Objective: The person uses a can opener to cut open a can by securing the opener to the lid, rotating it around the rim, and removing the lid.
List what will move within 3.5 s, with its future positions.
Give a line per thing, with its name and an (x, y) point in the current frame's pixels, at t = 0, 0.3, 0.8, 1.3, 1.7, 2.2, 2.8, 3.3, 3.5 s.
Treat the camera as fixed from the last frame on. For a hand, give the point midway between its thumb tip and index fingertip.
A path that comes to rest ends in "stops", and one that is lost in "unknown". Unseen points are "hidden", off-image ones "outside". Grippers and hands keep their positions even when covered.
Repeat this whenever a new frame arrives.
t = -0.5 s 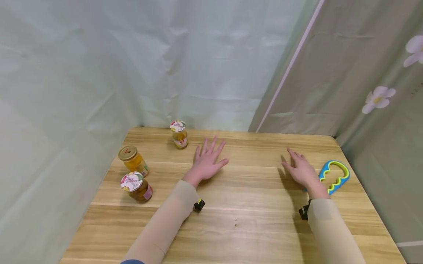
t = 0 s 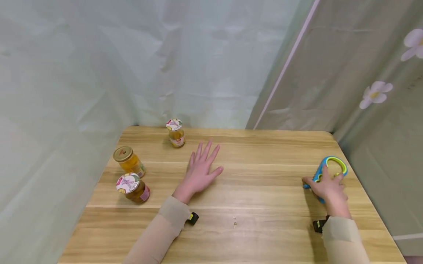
blue and green jar opener: (330, 175) (328, 175) (326, 176) (330, 165) (314, 144) (298, 134) (283, 141) (279, 146) (277, 146)
left hand: (214, 157) (211, 156) (207, 154) (201, 150) (193, 146) (181, 143) (168, 140) (163, 138) (165, 136)
right hand: (309, 170) (315, 175) (323, 187) (312, 182) (296, 160) (286, 151) (285, 152) (282, 152) (281, 153)

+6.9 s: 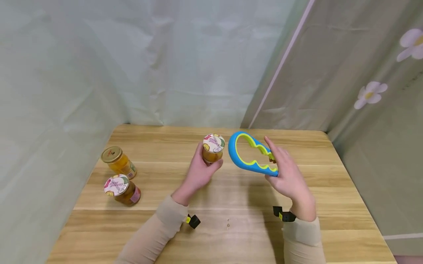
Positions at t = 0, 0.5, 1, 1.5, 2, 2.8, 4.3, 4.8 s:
blue and green jar opener: (253, 155) (242, 160) (236, 163) (233, 166) (230, 166) (231, 170) (232, 182) (243, 172)
small glass jar of yellow jam: (212, 154) (223, 163) (229, 169) (233, 172) (230, 172) (231, 174) (230, 187) (231, 174)
small white fruit-patterned lid: (213, 143) (227, 157) (234, 164) (238, 169) (236, 168) (237, 171) (238, 182) (249, 173)
left hand: (210, 150) (222, 161) (230, 170) (233, 174) (232, 173) (233, 177) (232, 193) (232, 181)
right hand: (261, 157) (253, 160) (250, 163) (245, 165) (240, 167) (244, 170) (242, 176) (251, 170)

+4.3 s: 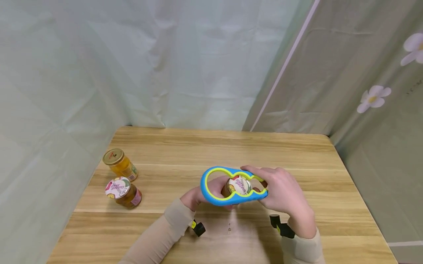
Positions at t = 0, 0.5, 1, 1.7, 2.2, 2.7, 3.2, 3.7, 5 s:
blue and green jar opener: (233, 186) (245, 175) (260, 164) (265, 162) (264, 162) (263, 162) (261, 163) (261, 163) (253, 165)
small glass jar of yellow jam: (232, 190) (233, 177) (233, 164) (241, 154) stops
small white fruit-patterned lid: (240, 186) (251, 177) (266, 168) (270, 165) (269, 166) (268, 165) (267, 166) (266, 167) (258, 168)
left hand: (234, 196) (234, 184) (232, 167) (239, 157) (239, 151) (241, 151) (240, 150) (235, 149) (215, 151)
right hand: (243, 179) (253, 174) (268, 167) (273, 165) (272, 166) (272, 166) (270, 167) (269, 167) (261, 168)

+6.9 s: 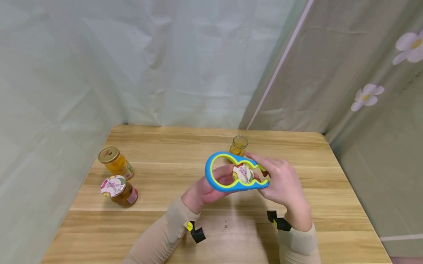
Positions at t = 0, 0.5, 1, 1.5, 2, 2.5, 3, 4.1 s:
blue and green jar opener: (237, 172) (236, 174) (236, 174) (237, 174) (242, 172) (246, 171) (250, 168) (258, 164)
small white fruit-patterned lid: (243, 174) (242, 175) (241, 175) (239, 175) (235, 168) (231, 167) (234, 167) (235, 172)
right hand: (243, 166) (243, 169) (243, 168) (243, 168) (247, 166) (251, 165) (254, 164) (262, 162)

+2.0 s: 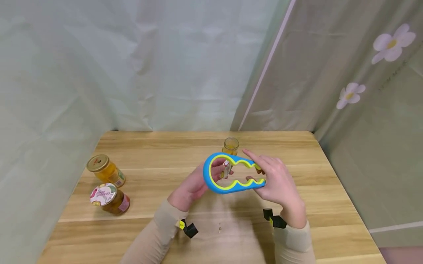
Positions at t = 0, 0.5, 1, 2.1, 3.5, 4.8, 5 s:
blue and green jar opener: (234, 173) (238, 171) (242, 169) (249, 164) stops
left hand: (222, 165) (222, 168) (225, 166) (226, 172) (227, 176) (223, 176) (223, 176)
right hand: (238, 166) (242, 165) (246, 164) (253, 162) (254, 163) stops

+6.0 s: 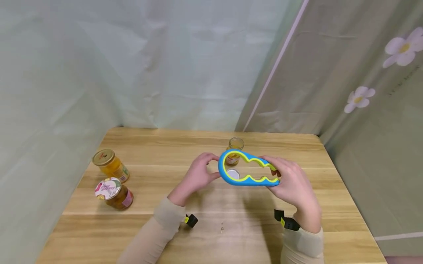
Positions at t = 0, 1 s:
left hand: (214, 168) (158, 162)

